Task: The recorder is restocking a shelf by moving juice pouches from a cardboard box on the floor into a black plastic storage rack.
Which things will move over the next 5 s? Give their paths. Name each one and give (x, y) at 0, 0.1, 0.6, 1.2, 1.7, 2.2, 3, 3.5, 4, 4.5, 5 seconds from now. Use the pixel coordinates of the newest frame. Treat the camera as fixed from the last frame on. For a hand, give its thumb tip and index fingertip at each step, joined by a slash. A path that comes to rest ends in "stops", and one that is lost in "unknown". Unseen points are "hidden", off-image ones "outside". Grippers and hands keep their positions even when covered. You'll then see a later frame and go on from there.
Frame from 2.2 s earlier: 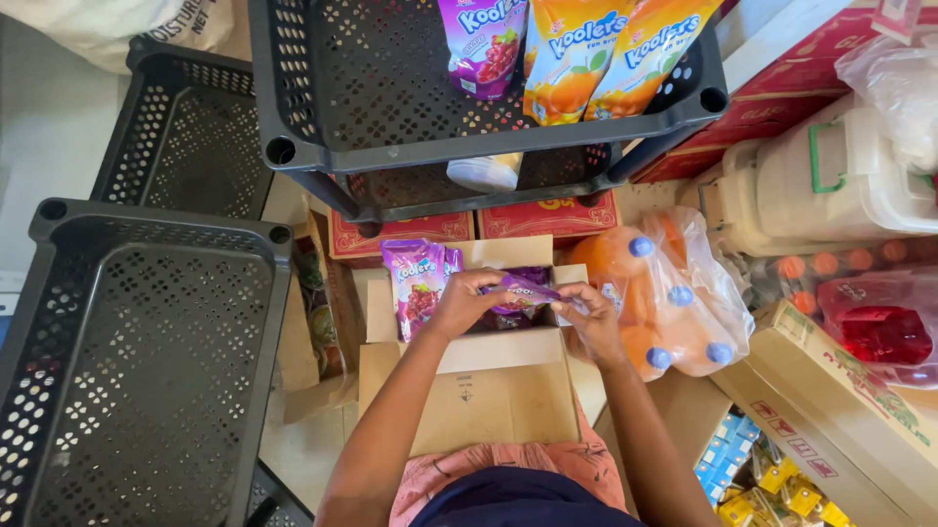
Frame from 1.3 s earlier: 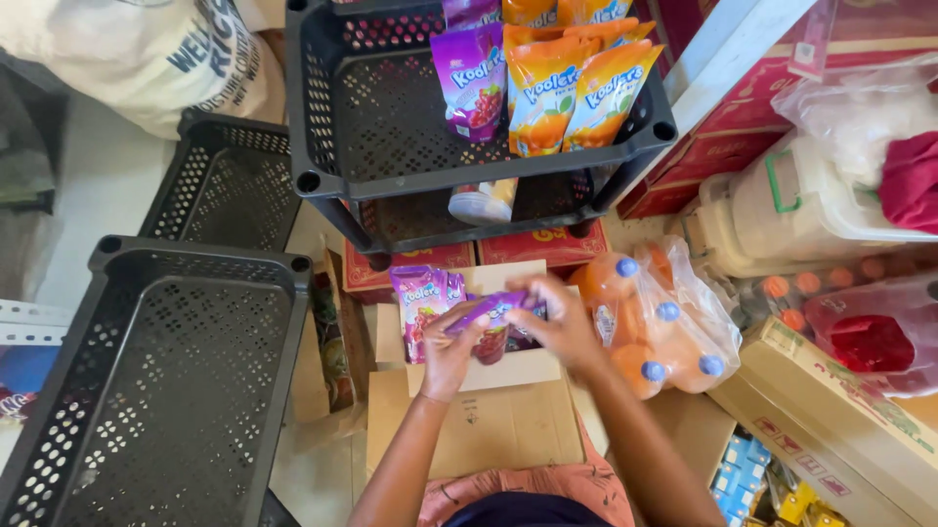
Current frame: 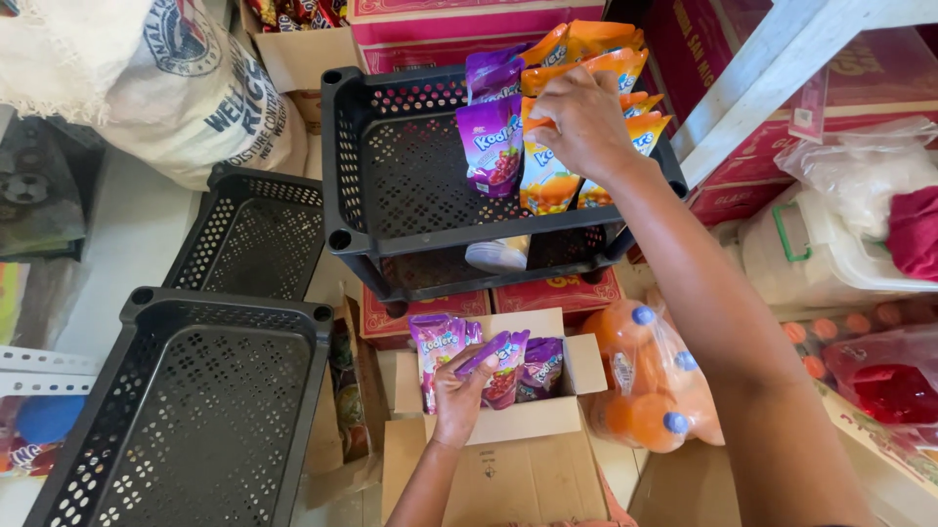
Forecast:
purple grape Koolers juice pouch: (495, 366) (495, 365) (486, 341) (486, 335) (492, 340) (489, 345) (514, 281) (486, 174) stops
left hand: (496, 359)/(496, 348) (495, 358)/(496, 347) (474, 329)/(470, 312) (469, 324)/(464, 307) (472, 329)/(467, 313) (486, 336)/(487, 319) (480, 285)/(477, 291) (459, 170)/(450, 169) (466, 174)/(459, 175) (468, 177)/(457, 176) (458, 177)/(454, 174)
right hand: (533, 139)/(538, 126) (532, 141)/(535, 123) (562, 293)/(558, 283) (531, 345)/(521, 340) (537, 341)/(537, 340) (522, 338)/(520, 335) (553, 263)/(552, 263) (514, 156)/(517, 157) (521, 164)/(525, 159) (539, 152)/(550, 150) (534, 141)/(518, 111)

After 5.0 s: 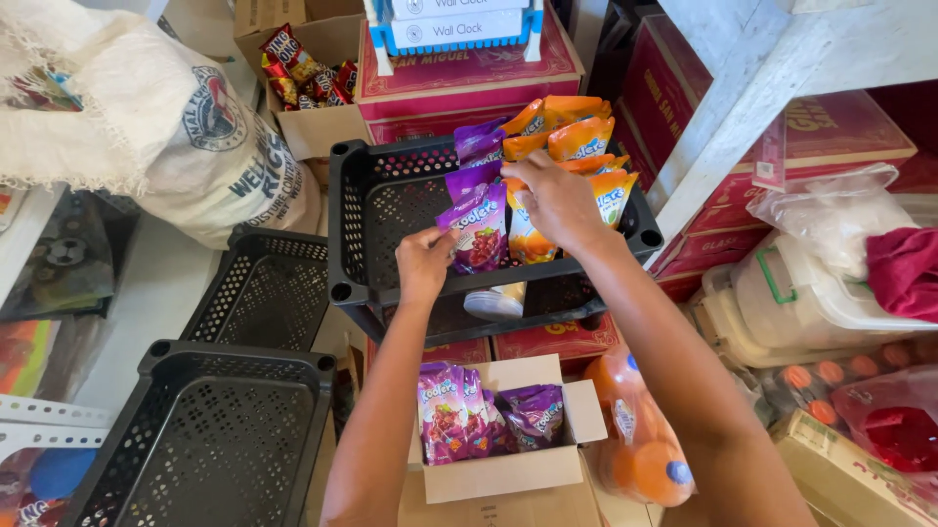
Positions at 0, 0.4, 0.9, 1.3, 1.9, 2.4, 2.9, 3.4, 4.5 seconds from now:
purple grape Koolers juice pouch: (478, 230) (478, 233) (486, 235) (481, 236) (484, 232) (484, 230) (490, 229) (475, 252) (475, 252)
left hand: (457, 230)/(453, 228) (459, 232)/(456, 230) (470, 248)/(469, 232) (469, 252)/(470, 236) (475, 266)/(473, 251) (468, 232)/(469, 233) (474, 229)/(474, 231) (440, 270)/(434, 254) (439, 442)/(439, 424)
right hand: (522, 198)/(506, 172) (526, 193)/(523, 186) (525, 187)/(525, 183) (582, 174)/(586, 161) (556, 405)/(550, 397) (545, 447)/(544, 440) (541, 447)/(540, 439) (555, 448)/(554, 441) (443, 375)/(446, 365)

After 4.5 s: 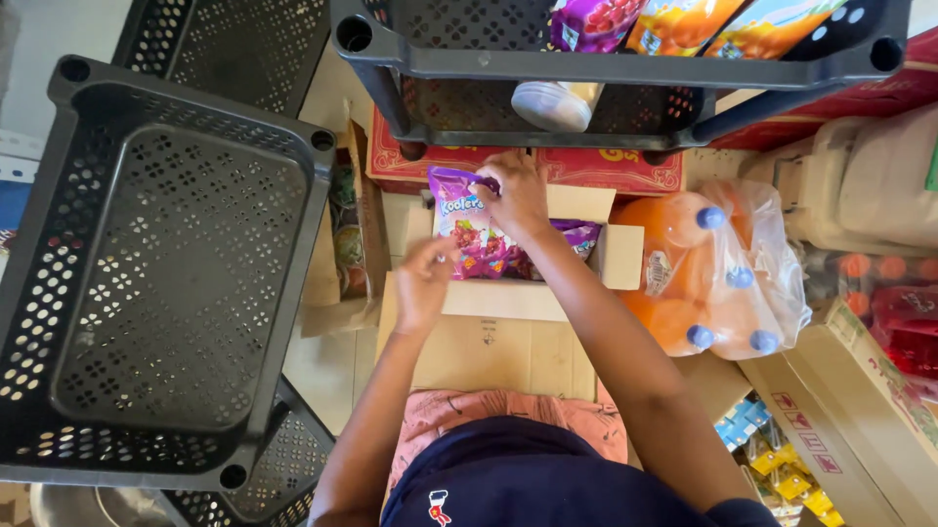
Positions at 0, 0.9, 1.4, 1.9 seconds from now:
purple grape Koolers juice pouch: (466, 222) (481, 241) (516, 244) (534, 238)
left hand: (459, 265)/(461, 245) (468, 226)/(469, 219) (490, 259)/(493, 228) (500, 239)/(502, 233)
right hand: (474, 190)/(481, 178) (493, 247)/(490, 241) (537, 245)/(531, 239) (552, 242)/(547, 240)

